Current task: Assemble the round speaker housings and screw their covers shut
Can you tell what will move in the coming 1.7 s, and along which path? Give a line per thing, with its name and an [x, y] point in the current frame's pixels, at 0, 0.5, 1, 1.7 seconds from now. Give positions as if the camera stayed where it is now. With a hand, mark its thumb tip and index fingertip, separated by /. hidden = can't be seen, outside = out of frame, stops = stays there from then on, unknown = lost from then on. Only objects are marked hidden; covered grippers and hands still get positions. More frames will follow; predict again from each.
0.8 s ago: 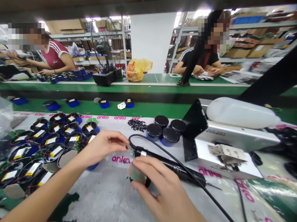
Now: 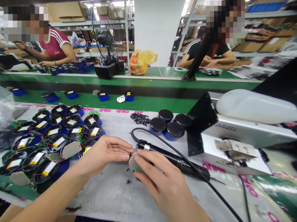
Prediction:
round blue speaker housing with wired grey disc: [137, 164] [140, 169] [144, 171] [145, 174]
left hand: [132, 158]/[132, 147] [136, 160]/[141, 144] [149, 189]/[144, 157] [148, 164]/[146, 158]
right hand: [139, 171]/[134, 158] [144, 171]/[133, 161] [151, 176]/[148, 157] [153, 187]/[149, 170]

